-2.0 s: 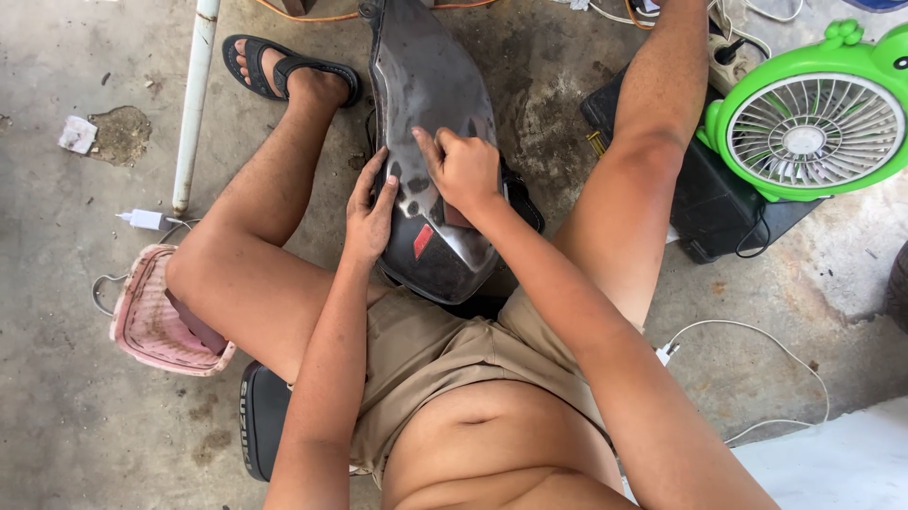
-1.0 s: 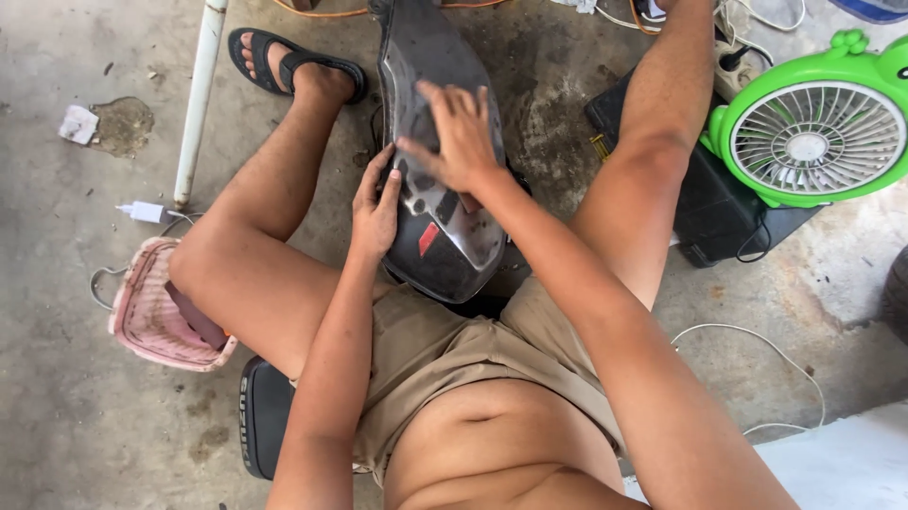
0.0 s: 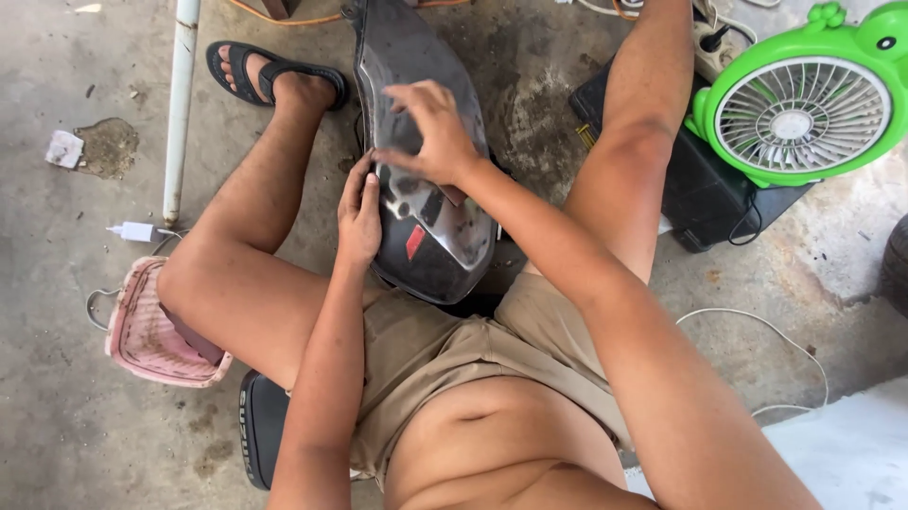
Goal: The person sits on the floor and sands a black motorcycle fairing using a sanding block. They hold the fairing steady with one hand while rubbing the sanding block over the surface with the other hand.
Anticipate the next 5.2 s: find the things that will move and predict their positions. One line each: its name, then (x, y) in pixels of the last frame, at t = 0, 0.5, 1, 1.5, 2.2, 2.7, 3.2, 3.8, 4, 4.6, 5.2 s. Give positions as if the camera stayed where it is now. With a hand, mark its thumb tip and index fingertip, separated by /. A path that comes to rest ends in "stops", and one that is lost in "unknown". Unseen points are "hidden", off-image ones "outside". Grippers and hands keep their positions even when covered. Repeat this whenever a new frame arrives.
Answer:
right hand: (368, 174)/(376, 101) (355, 211)/(352, 137) (355, 200)/(356, 129) (365, 214)/(368, 138) (360, 204)/(362, 127) (355, 196)/(359, 149) (366, 147)/(382, 116) (381, 147)/(409, 148) (386, 143)/(413, 161) (381, 122)/(379, 107) (364, 191)/(350, 153)

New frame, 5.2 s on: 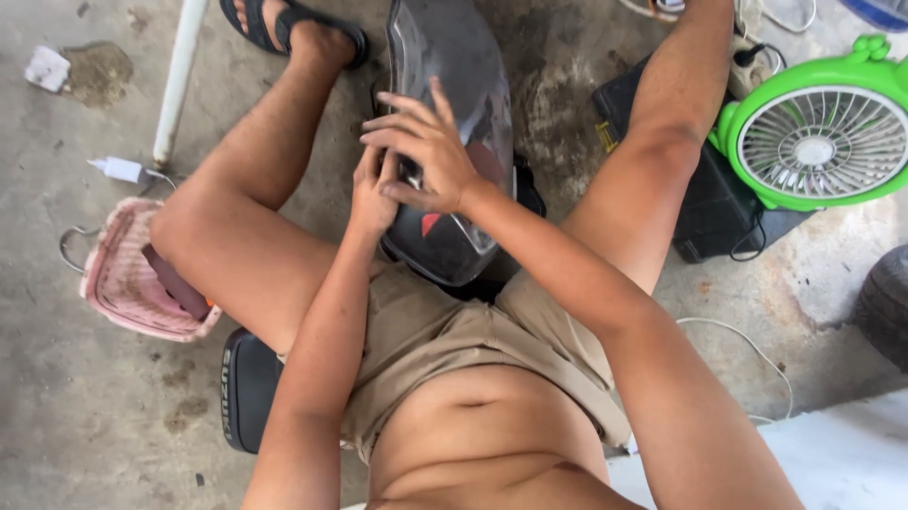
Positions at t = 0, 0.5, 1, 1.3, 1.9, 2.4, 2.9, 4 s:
reddish-brown sanding pad: (481, 164) (484, 169) (487, 174) (485, 177) (500, 162) (482, 178) (501, 160) hidden
left hand: (395, 153)/(397, 134) (393, 148)/(397, 125) (387, 150)/(395, 130) (390, 152)/(399, 130) (390, 154)/(394, 132) (384, 150)/(398, 129) (371, 149)/(393, 127) (391, 147)/(404, 126)
right hand: (389, 169)/(376, 128) (399, 124)/(397, 84) (389, 175)/(380, 123) (386, 174)/(383, 132) (398, 140)/(401, 112) (374, 175)/(380, 151) (404, 116)/(406, 91) (405, 163)/(401, 123)

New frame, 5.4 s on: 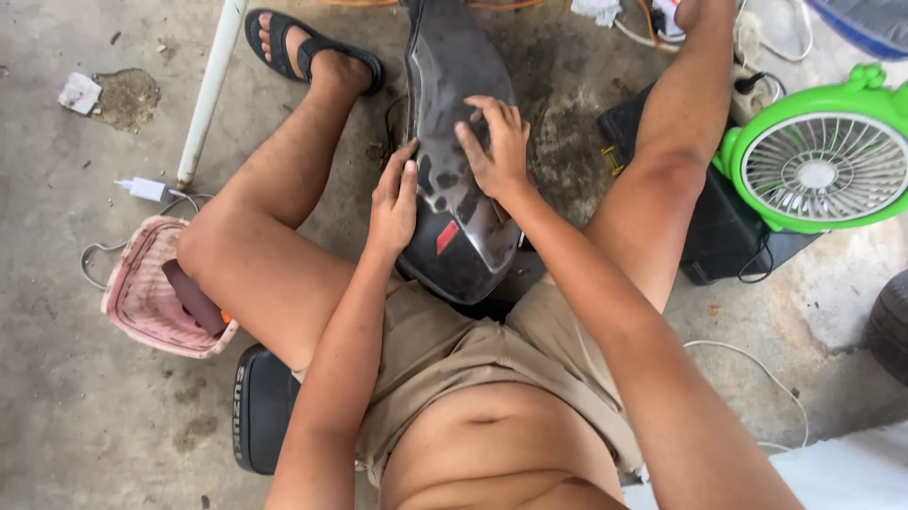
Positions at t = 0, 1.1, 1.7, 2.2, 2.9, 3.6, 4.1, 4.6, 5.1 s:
right hand: (448, 134)/(457, 106) (420, 133)/(421, 99) (412, 136)/(414, 102) (405, 160)/(403, 118) (412, 155)/(412, 122) (429, 129)/(429, 106) (405, 160)/(403, 133) (458, 111)/(454, 105) (511, 152)/(486, 147)

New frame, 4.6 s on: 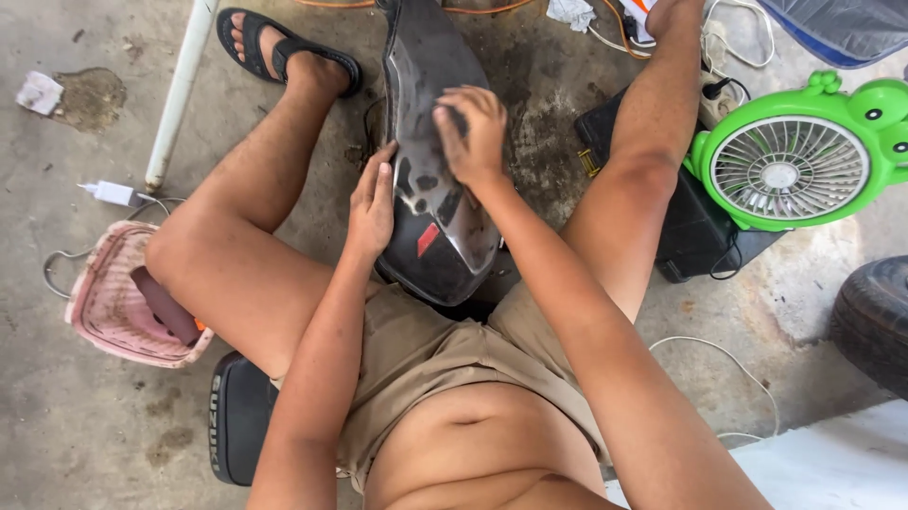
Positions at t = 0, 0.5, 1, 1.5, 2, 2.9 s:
reddish-brown sanding pad: hidden hidden (499, 174) (475, 185) hidden hidden
right hand: (435, 112)/(431, 106) (489, 153)/(464, 148) (422, 114)/(425, 99) (382, 179)/(376, 146) (395, 130)/(398, 111) (365, 142)/(368, 116)

